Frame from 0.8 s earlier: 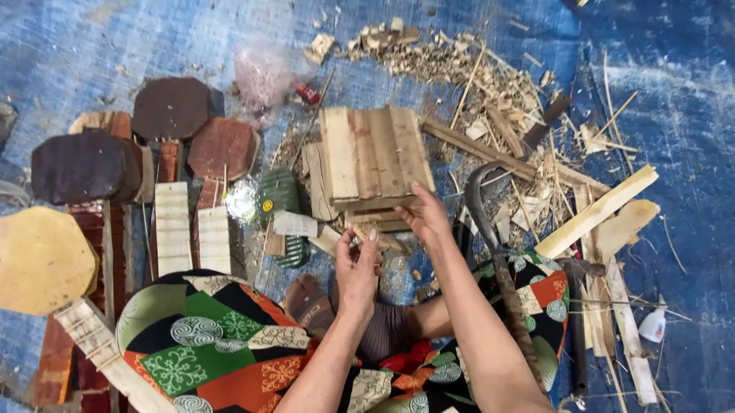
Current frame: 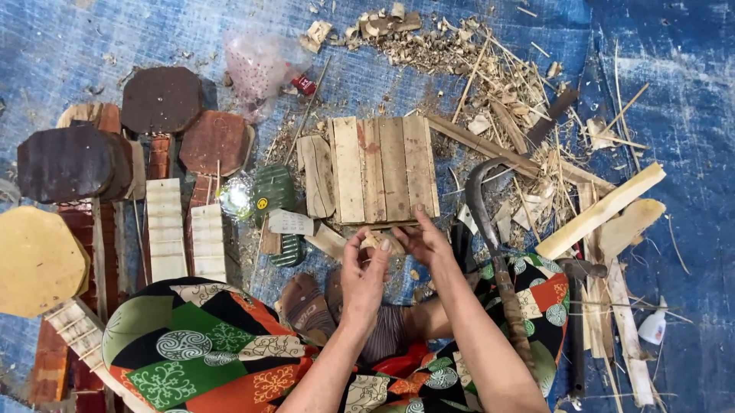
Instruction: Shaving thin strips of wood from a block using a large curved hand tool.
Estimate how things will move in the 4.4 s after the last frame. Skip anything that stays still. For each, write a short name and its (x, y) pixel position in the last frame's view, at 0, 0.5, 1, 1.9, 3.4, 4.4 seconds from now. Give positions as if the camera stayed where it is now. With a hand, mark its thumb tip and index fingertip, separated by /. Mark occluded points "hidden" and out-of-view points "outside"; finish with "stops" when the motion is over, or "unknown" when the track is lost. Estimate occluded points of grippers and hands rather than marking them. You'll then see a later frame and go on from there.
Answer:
slatted wooden block: (382, 170) (364, 145) stops
large curved billhook knife: (495, 249) (495, 249) (481, 236) (393, 239) (385, 250) (403, 248)
small wooden stick: (377, 242) (381, 242) (379, 241) (351, 207) (338, 212) (342, 214)
left hand: (386, 241)/(367, 232) (369, 233)/(355, 227) (366, 222)/(355, 214) (331, 203)/(326, 191) (325, 212)/(328, 212) (335, 212)/(339, 214)
right hand: (418, 204)/(410, 217) (403, 191)/(420, 197) (468, 246)/(489, 223) (387, 251)/(381, 256) (381, 266)/(380, 274) (394, 266)/(392, 279)

